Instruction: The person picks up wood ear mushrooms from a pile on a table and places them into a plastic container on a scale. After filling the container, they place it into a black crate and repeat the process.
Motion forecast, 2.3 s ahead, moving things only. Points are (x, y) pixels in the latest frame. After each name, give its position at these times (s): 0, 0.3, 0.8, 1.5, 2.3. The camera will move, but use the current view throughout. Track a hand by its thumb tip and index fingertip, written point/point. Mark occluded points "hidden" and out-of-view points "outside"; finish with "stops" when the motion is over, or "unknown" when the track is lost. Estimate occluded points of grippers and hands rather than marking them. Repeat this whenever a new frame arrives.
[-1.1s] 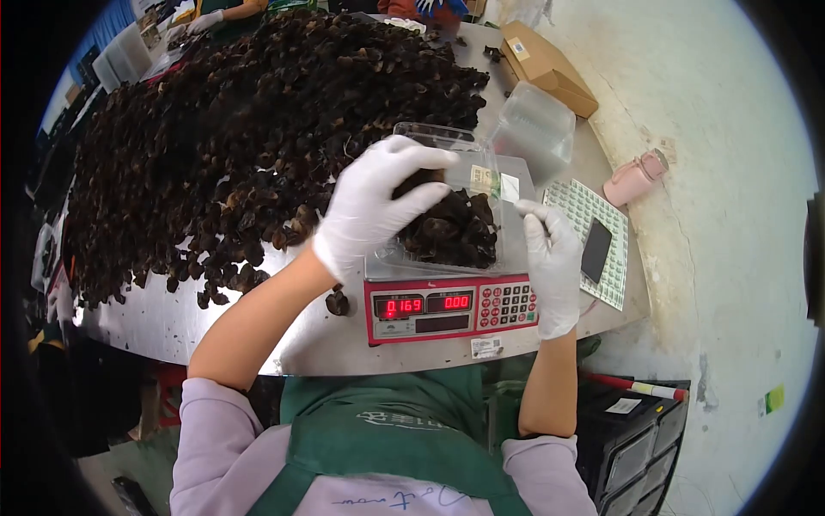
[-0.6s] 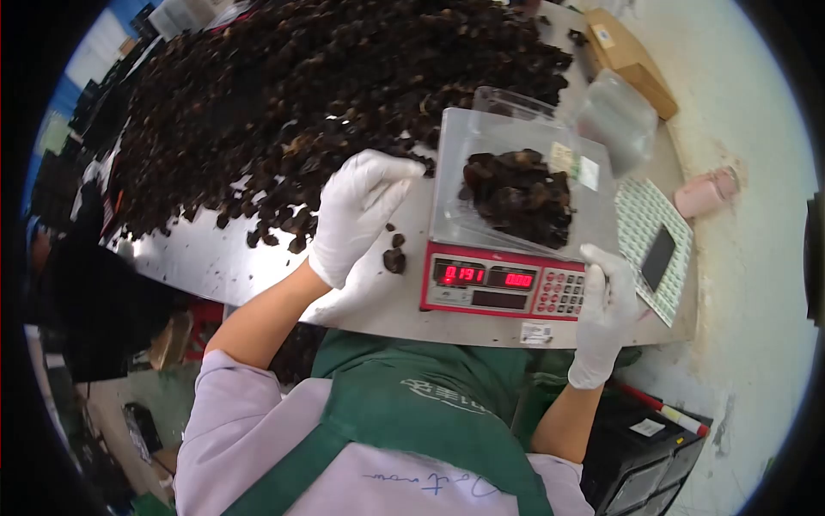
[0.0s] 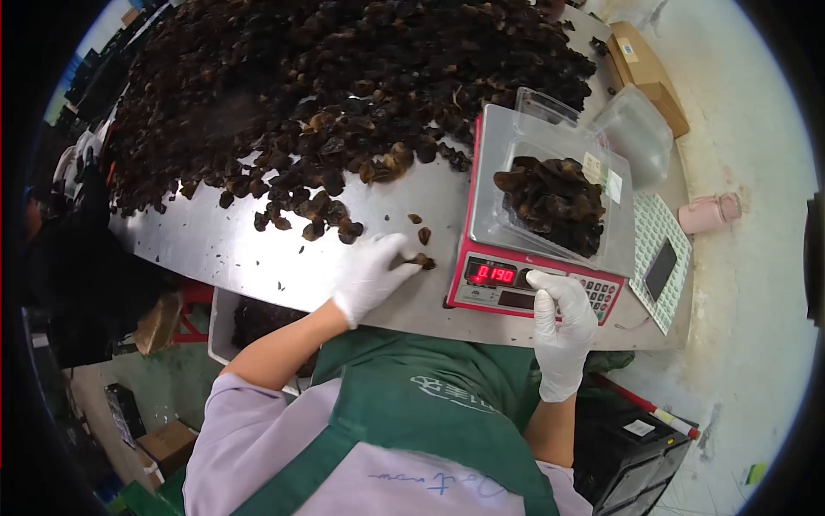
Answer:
small clump of wood ear mushrooms: hidden hidden (531, 191) (457, 113) hidden
left hand: (412, 268)/(406, 253) (267, 350)/(276, 326) (528, 218)/(572, 159) (483, 112)/(490, 95) (513, 208)/(519, 179)
right hand: (537, 290)/(537, 279) (597, 276)/(597, 267) (608, 297)/(610, 288) (619, 294)/(619, 288) (635, 236)/(631, 223)

